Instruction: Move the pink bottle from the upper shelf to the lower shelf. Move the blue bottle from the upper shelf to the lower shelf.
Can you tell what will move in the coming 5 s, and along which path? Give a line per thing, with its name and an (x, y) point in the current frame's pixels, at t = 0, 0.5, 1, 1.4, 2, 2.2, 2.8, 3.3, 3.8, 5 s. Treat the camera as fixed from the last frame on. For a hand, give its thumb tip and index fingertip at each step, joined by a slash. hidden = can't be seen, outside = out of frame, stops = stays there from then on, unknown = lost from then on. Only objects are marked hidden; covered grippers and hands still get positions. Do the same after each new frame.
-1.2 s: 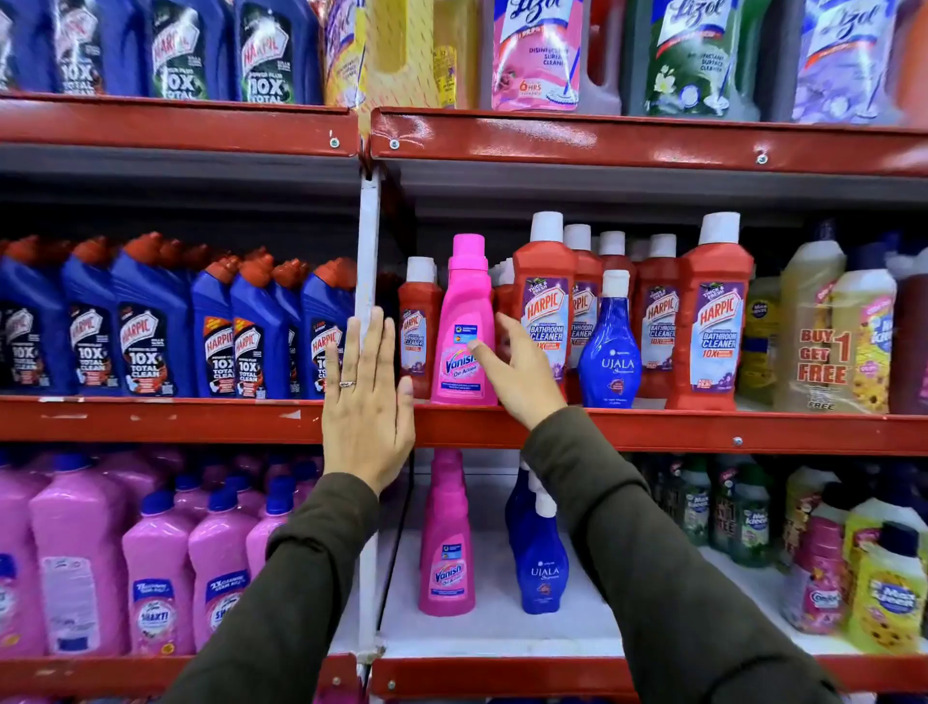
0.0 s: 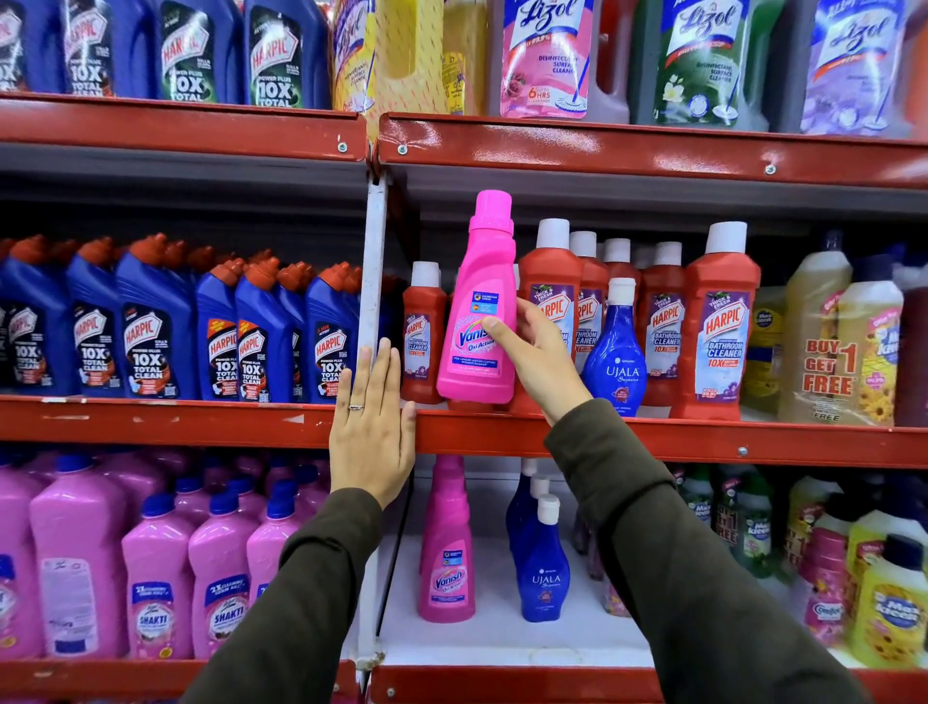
pink Vanish bottle: (481, 305) (489, 404) (474, 558) (454, 564) (447, 574) (446, 573) (448, 562) stops
blue Ujala bottle: (615, 359) (615, 359) (615, 359) (615, 359) (615, 359) (615, 359) (615, 359) (616, 357) (612, 356) (572, 584)
left hand: (402, 400)/(386, 352) (402, 433)/(384, 379) (390, 604)/(366, 548) (390, 632)/(364, 578) (390, 629)/(363, 579) (390, 628)/(362, 577) (491, 502)/(470, 444) (529, 407)/(508, 355) (528, 409)/(511, 357) (493, 602)/(469, 543)
right hand: (485, 320)/(492, 303) (495, 432)/(503, 401) (480, 596)/(490, 551) (457, 602)/(472, 564) (453, 604)/(461, 567) (452, 608)/(465, 565) (592, 494)/(614, 448) (628, 371)/(640, 337) (625, 372)/(627, 343) (586, 599)/(588, 552)

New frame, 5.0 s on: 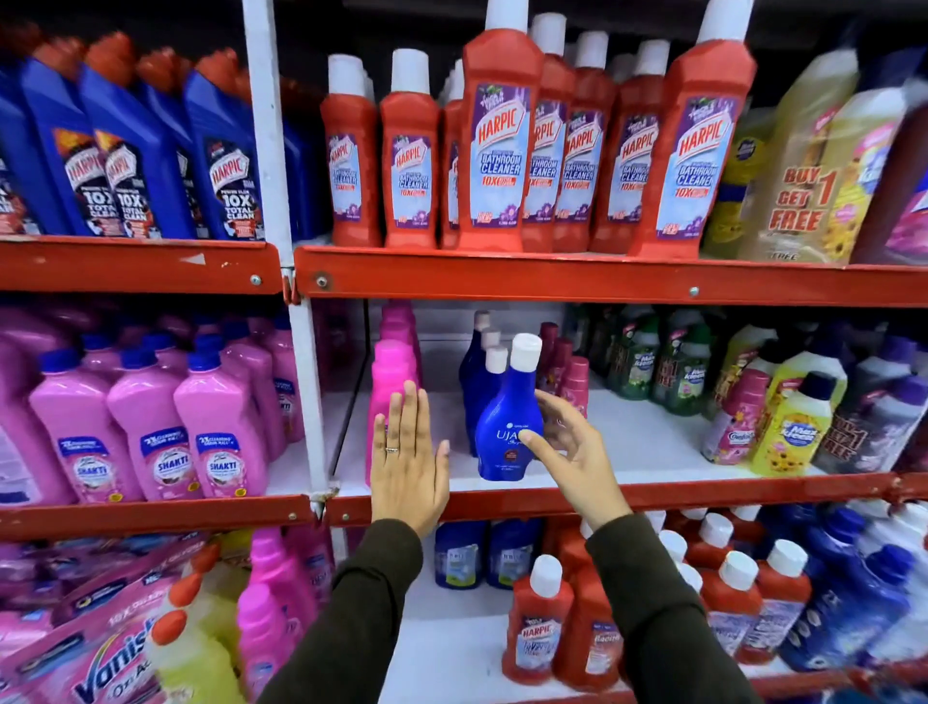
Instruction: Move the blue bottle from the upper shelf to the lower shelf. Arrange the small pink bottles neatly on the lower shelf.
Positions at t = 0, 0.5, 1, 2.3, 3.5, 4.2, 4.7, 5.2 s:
blue Ujala bottle: (510, 420) (500, 434) (497, 434) (508, 432) stops
small pink Comfort bottle: (737, 418) (737, 418) (737, 418) (743, 409) (591, 427) (595, 430) (592, 431) (585, 430)
left hand: (437, 440)/(411, 388) (434, 456)/(407, 410) (435, 454)/(409, 410) (505, 463)/(481, 420) (505, 467)/(486, 421) (575, 425)/(562, 412) (576, 427)/(579, 434) unknown
right hand: (524, 432)/(529, 392) (511, 446)/(515, 413) (509, 445)/(513, 413) (723, 411)/(760, 408) (575, 421)/(604, 403) (631, 414)/(596, 421) (621, 420)/(587, 434) unknown

